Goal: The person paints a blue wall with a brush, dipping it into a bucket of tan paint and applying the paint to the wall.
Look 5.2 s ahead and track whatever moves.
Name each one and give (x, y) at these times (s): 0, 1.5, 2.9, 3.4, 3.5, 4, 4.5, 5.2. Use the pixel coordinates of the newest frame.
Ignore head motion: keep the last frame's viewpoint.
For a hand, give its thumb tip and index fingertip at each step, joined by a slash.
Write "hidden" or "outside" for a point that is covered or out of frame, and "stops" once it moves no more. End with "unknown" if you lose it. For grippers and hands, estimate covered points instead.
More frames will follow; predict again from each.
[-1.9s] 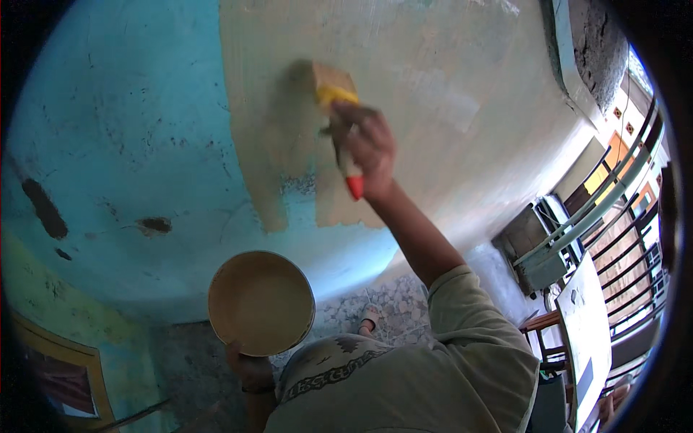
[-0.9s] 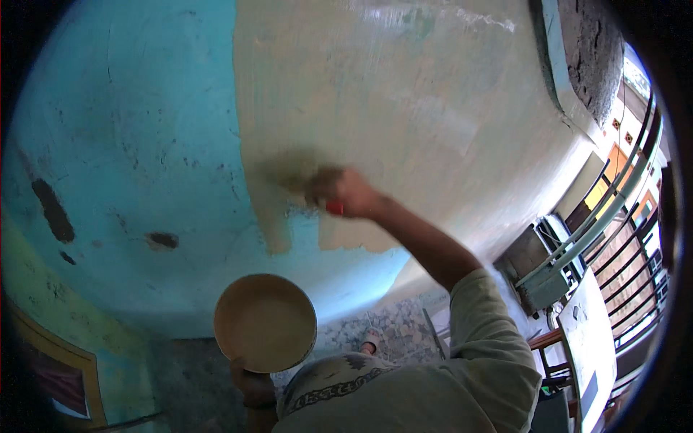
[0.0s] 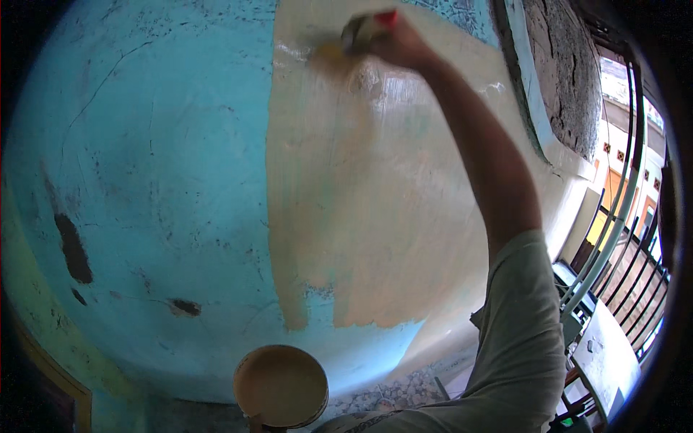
paintbrush with red-tipped wooden handle: (353, 39) (337, 328) (344, 304) (372, 296) (373, 296) (374, 300) (360, 317) (381, 290)
patterned bucket of tan paint: (280, 386) (293, 370) (340, 343) (346, 340) (347, 341) (347, 340) (342, 344) (326, 351)
left hand: (255, 417)/(263, 412) (263, 400)/(266, 386) (313, 364)/(308, 356) (322, 360)/(315, 350) (321, 361)/(317, 350) (321, 361)/(316, 350) (320, 367)/(310, 361) (309, 380)/(302, 369)
right hand: (357, 49)/(351, 38) (336, 333)/(339, 322) (346, 305)/(346, 301) (374, 303)/(370, 293) (376, 304)/(373, 296) (374, 306)/(369, 303) (361, 317)/(358, 313) (396, 283)/(389, 283)

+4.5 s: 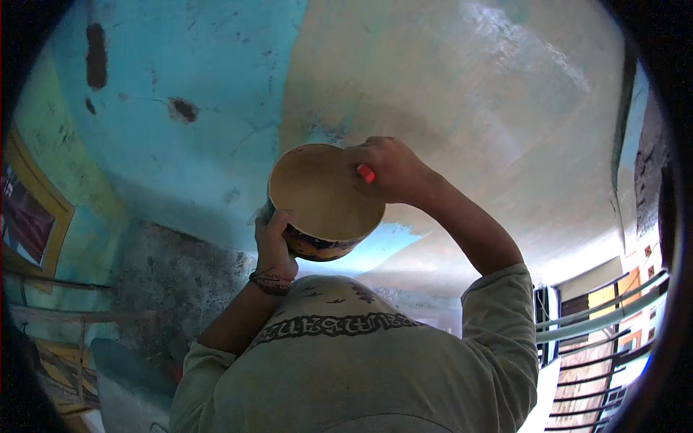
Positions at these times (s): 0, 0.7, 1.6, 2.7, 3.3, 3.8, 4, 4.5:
paintbrush with red-tipped wooden handle: (361, 173) (399, 162) (360, 151) (333, 204) (340, 199) (351, 195) (373, 159) (341, 198)
patterned bucket of tan paint: (326, 199) (304, 196) (227, 183) (208, 172) (210, 177) (205, 177) (208, 177) (210, 185)
left hand: (288, 211)/(283, 204) (267, 220)/(269, 206) (170, 176)/(196, 168) (160, 155)/(186, 150) (163, 159)/(190, 156) (159, 157)/(187, 156) (163, 157)/(191, 156) (166, 160)/(193, 160)
right hand: (362, 175)/(360, 167) (419, 163)/(411, 161) (355, 155)/(364, 158) (335, 201)/(342, 204) (344, 198)/(348, 202) (351, 195)/(358, 201) (368, 164)/(379, 170) (343, 200)/(347, 203)

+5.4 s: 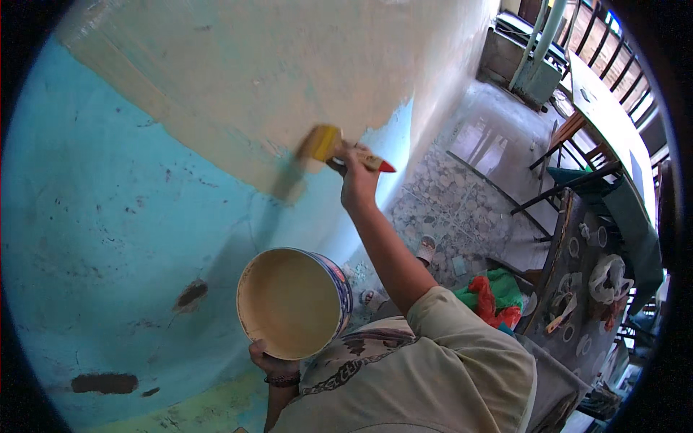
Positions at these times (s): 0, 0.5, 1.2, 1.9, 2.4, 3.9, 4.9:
paintbrush with red-tipped wooden handle: (342, 152) (331, 176) (311, 145) (324, 168) (320, 153) (359, 133) (366, 176)
right hand: (345, 150)/(351, 145) (326, 175)/(334, 170) (310, 149)/(316, 146) (323, 173)/(332, 170) (318, 160)/(327, 155) (356, 125)/(360, 127) (364, 169)/(366, 166)

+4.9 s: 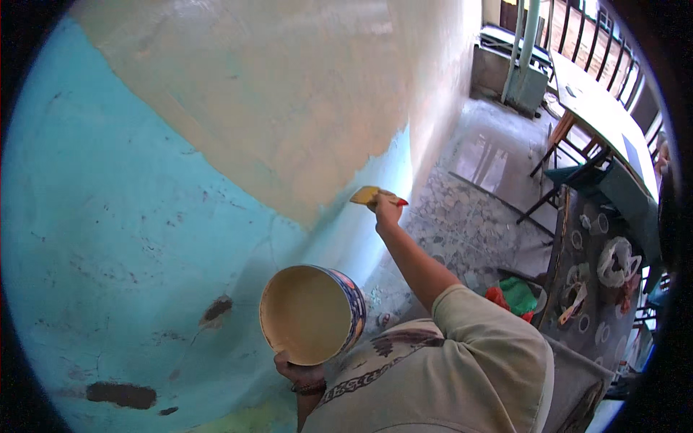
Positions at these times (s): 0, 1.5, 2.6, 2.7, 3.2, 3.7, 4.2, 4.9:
paintbrush with red-tipped wooden handle: (377, 198) (385, 216) (472, 199) (473, 198) (453, 170) (460, 173) (462, 171) (442, 155)
patterned bucket of tan paint: (311, 315) (308, 321) (385, 217) (388, 215) (398, 202) (400, 200) (414, 215) (390, 242)
left hand: (280, 353)/(284, 327) (284, 364)/(287, 337) (370, 267)/(359, 242) (373, 263)/(366, 240) (387, 245)/(375, 221) (388, 242)/(377, 224) (408, 257)/(396, 244) (388, 290)/(375, 280)
right hand: (374, 192)/(376, 189) (383, 212)/(386, 208) (474, 193)/(475, 194) (474, 195)/(475, 195) (454, 161)/(454, 165) (460, 166)/(460, 168) (461, 166)/(460, 167) (440, 146)/(444, 148)

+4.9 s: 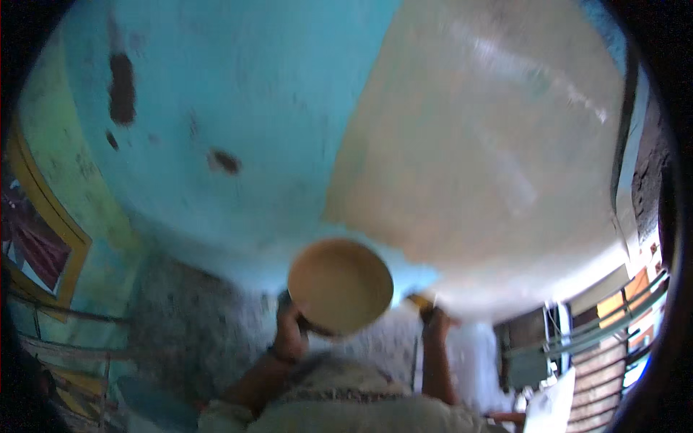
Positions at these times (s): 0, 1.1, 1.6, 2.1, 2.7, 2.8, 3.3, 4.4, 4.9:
paintbrush with red-tipped wooden handle: (429, 306) (400, 234) (410, 228) (415, 223) (441, 231) (438, 233) (435, 234) (441, 161) hidden
patterned bucket of tan paint: (340, 287) (360, 256) (367, 258) (382, 254) (384, 255) (386, 257) (383, 260) (322, 254) (296, 252)
left hand: (299, 302)/(301, 289) (318, 267)/(317, 250) (334, 265)/(331, 251) (354, 264)/(345, 253) (355, 264)/(349, 250) (359, 265)/(351, 251) (362, 274)/(347, 259) (282, 260)/(290, 248) (265, 265)/(266, 254)
right hand: (436, 301)/(435, 305) (389, 234)/(398, 230) (402, 232)/(411, 225) (414, 232)/(416, 216) (432, 239)/(433, 231) (431, 239)/(432, 232) (433, 238)/(434, 230) (454, 168)/(451, 154) unknown

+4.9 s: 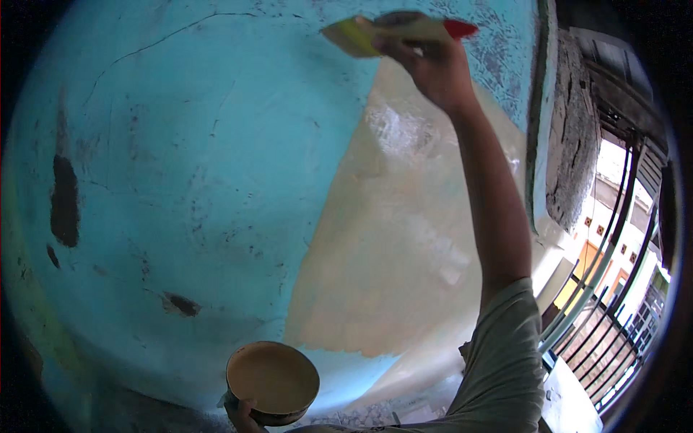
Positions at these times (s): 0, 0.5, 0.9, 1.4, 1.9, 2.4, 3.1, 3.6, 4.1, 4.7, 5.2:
paintbrush with red-tipped wooden handle: (390, 35) (335, 1) outside outside (309, 23) (308, 28) (281, 85) (244, 256) (263, 130) (266, 114) (248, 207)
patterned bucket of tan paint: (272, 382) (256, 381) (249, 380) (245, 380) (250, 382) (241, 387) (240, 391) (238, 392) (234, 394) (230, 398) (222, 406)
left hand: (248, 399)/(244, 389) (234, 398)/(233, 391) (226, 398)/(224, 391) (222, 397)/(224, 387) (216, 408)/(216, 395) (214, 407)/(213, 392) (213, 413)/(212, 399) (216, 416)/(210, 402) (214, 423)/(207, 406) (209, 423)/(202, 408) (204, 432)/(195, 419)
right hand: (381, 44)/(385, 25) outside outside outside (308, 41)/(305, 28) (313, 30)/(312, 17) (289, 93)/(287, 78) (251, 261)/(241, 257) (265, 153)/(257, 141) (270, 125)/(258, 120) (252, 216)/(242, 214)

